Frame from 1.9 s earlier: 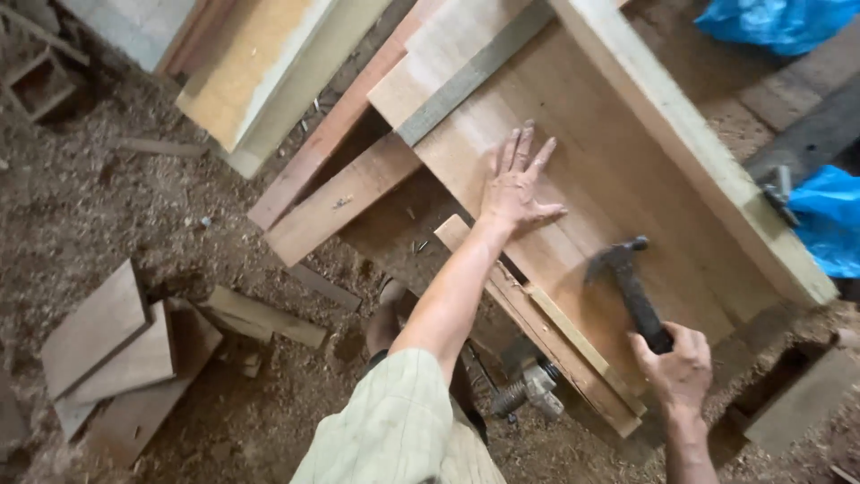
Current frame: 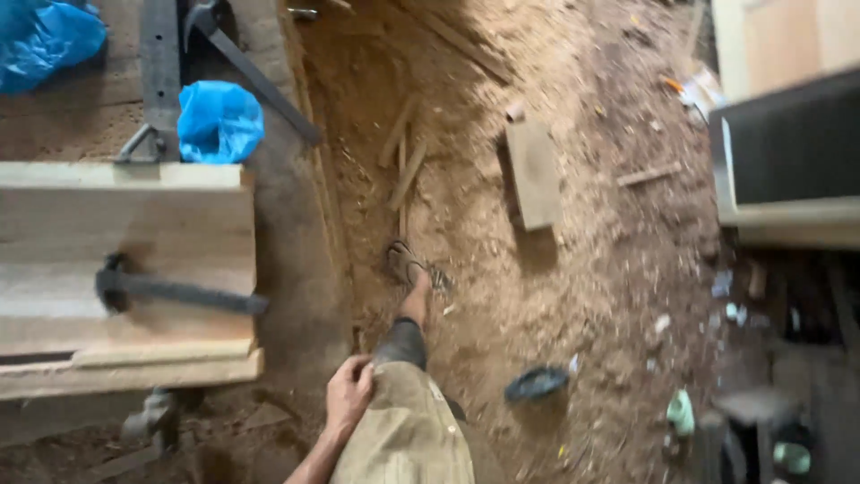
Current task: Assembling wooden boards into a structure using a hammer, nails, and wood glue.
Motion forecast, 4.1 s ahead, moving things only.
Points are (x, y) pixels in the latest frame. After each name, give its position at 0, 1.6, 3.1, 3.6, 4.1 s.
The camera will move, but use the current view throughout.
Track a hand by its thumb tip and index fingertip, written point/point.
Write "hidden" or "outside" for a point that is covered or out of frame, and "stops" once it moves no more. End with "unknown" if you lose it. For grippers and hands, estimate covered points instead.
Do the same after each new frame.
claw hammer with dark handle: (175, 290) (175, 290) hidden hidden (461, 166)
short wooden strip: hidden (361, 184) (291, 235) (281, 237) (287, 241)
left hand: (369, 370)/(369, 361) (340, 224)/(309, 208) (297, 226)/(269, 227) (286, 229)/(263, 228) (293, 233)/(268, 232)
right hand: (499, 475)/(492, 462) (398, 165)/(379, 149) unknown

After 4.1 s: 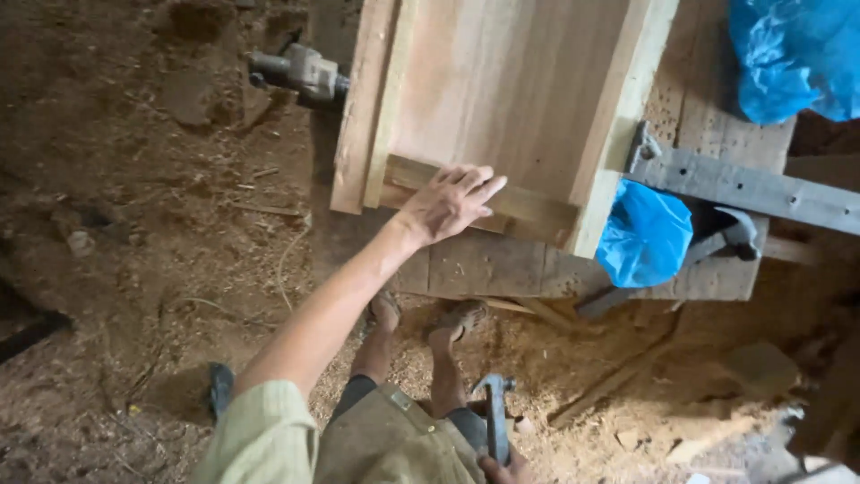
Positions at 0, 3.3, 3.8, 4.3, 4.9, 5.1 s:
claw hammer with dark handle: (497, 422) (528, 340) (527, 243) (579, 223) (512, 211) (484, 211)
short wooden strip: (481, 196) (405, 150) stops
left hand: (489, 209)/(503, 177) (493, 171)/(495, 144) (496, 168)/(500, 127) (499, 109)/(495, 110) (385, 133)/(379, 125) (412, 140)/(409, 133)
right hand: (484, 462)/(492, 447) (504, 398)/(548, 355) (511, 292)/(543, 245) (511, 269)/(552, 252) (488, 266)/(524, 219) (458, 273)/(486, 227)

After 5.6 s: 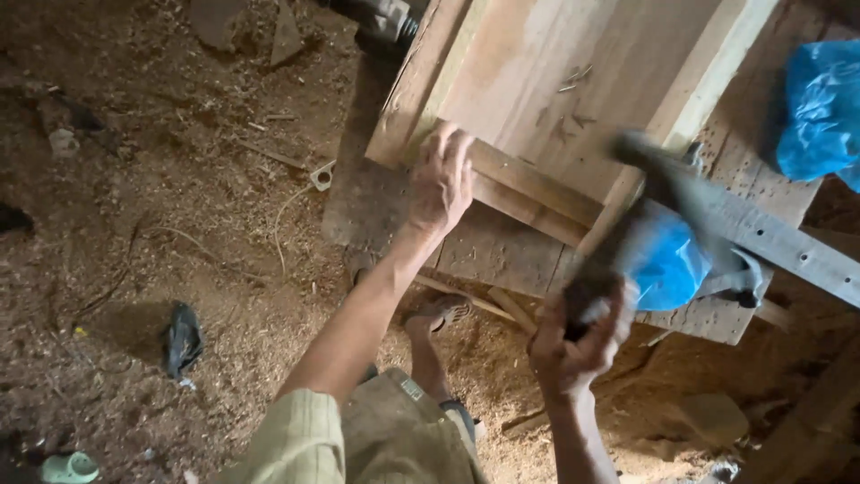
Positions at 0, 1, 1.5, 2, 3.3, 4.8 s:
claw hammer with dark handle: (618, 245) (558, 343) (538, 385) (534, 244) (558, 246) (560, 320)
left hand: (474, 159)/(481, 132) (511, 121)/(494, 120) (516, 119)/(523, 125) (455, 127)/(464, 103) (457, 131)/(440, 104) (533, 196)/(536, 195)
right hand: (550, 280)/(614, 266) (532, 385)/(561, 351) (526, 425)/(549, 393) (519, 298)/(556, 248) (524, 294)/(544, 264) (538, 364)/(577, 327)

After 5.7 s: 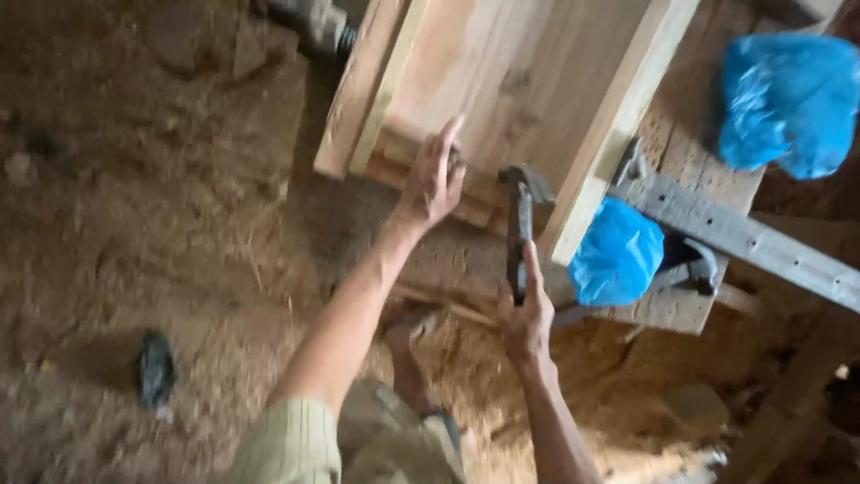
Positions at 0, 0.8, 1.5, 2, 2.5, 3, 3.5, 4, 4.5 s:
claw hammer with dark handle: (519, 235) (504, 347) (481, 408) (501, 411) (487, 320) (473, 315) (450, 391) (444, 245) (513, 231)
left hand: (462, 165)/(466, 117) (492, 136)/(484, 121) (497, 128)/(492, 133) (442, 290)/(453, 275) (402, 190)/(398, 180) (393, 138)/(392, 145) (378, 174)/(384, 162) (386, 173)/(367, 141) (374, 187)/(370, 152)
right hand: (506, 283)/(534, 252) (486, 390)/(515, 360) (466, 455)/(494, 418) (490, 457)/(514, 419) (474, 371)/(504, 322) (448, 365)/(488, 310) (443, 443)/(469, 395) (444, 307)/(460, 259) (463, 273)/(497, 251)

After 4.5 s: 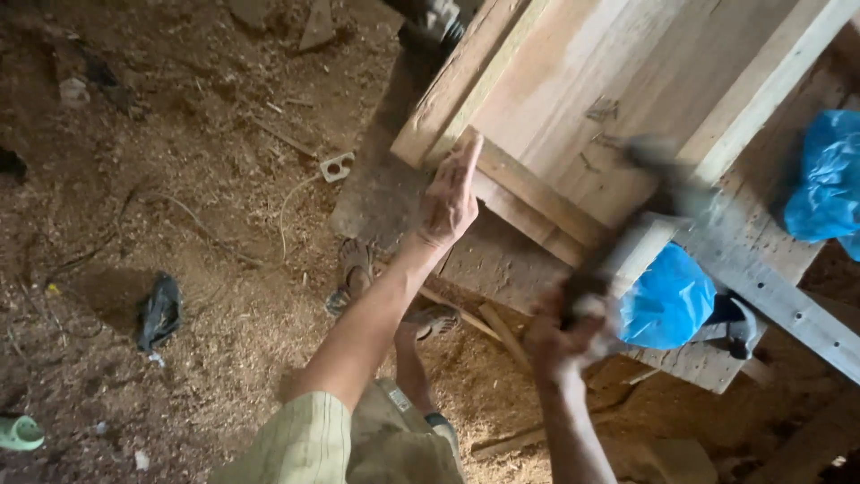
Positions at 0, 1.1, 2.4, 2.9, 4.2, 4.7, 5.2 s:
claw hammer with dark handle: (625, 242) (495, 422) (591, 267) (578, 274) (552, 372) (536, 391) (648, 277)
left hand: (475, 169)/(486, 132) (580, 116)/(566, 130) (495, 191)/(479, 154) (526, 171)/(537, 143) (565, 154)/(567, 148) (543, 150)/(555, 135) (552, 198)/(571, 168)
right hand: (555, 273)/(605, 259) (468, 462)/(480, 455) (543, 310)/(590, 286) (531, 323)/(577, 291) (505, 404)/(546, 382) (491, 430)/(533, 400) (580, 329)/(640, 300)

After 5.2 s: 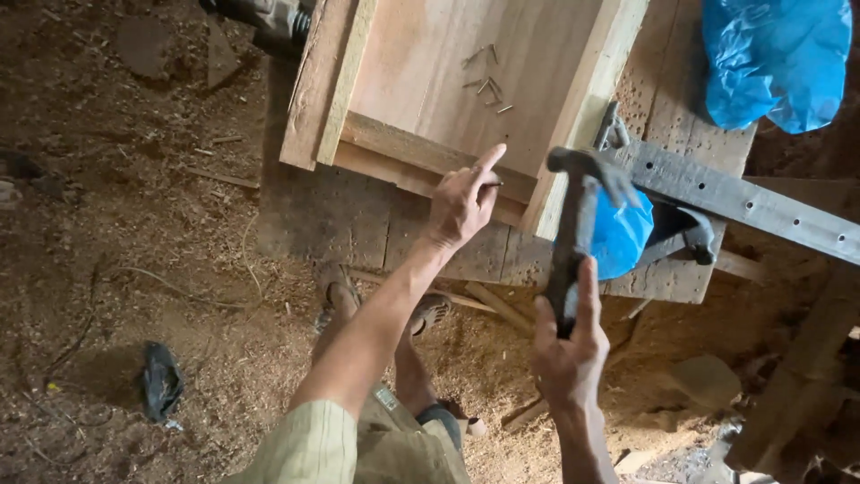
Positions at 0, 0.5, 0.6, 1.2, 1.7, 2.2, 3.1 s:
claw hammer with dark handle: (572, 242) (549, 285) (524, 236) (516, 255) (627, 350) (607, 277) (607, 277)
bunch of small nails: (486, 78) (486, 78) (486, 78) (486, 78) (487, 117) (487, 151) (425, 226)
left hand: (494, 179)/(497, 146) (464, 158)/(438, 112) (466, 166)/(446, 119) (466, 161)/(445, 114) (518, 127)/(520, 72) (465, 149)/(479, 147) (452, 236)/(452, 224)
right hand: (542, 304)/(588, 262) (530, 299)/(541, 285) (509, 287)/(534, 250) (499, 299)/(530, 261) (587, 351)/(591, 347) (524, 345)/(533, 331) (536, 139)/(552, 132)

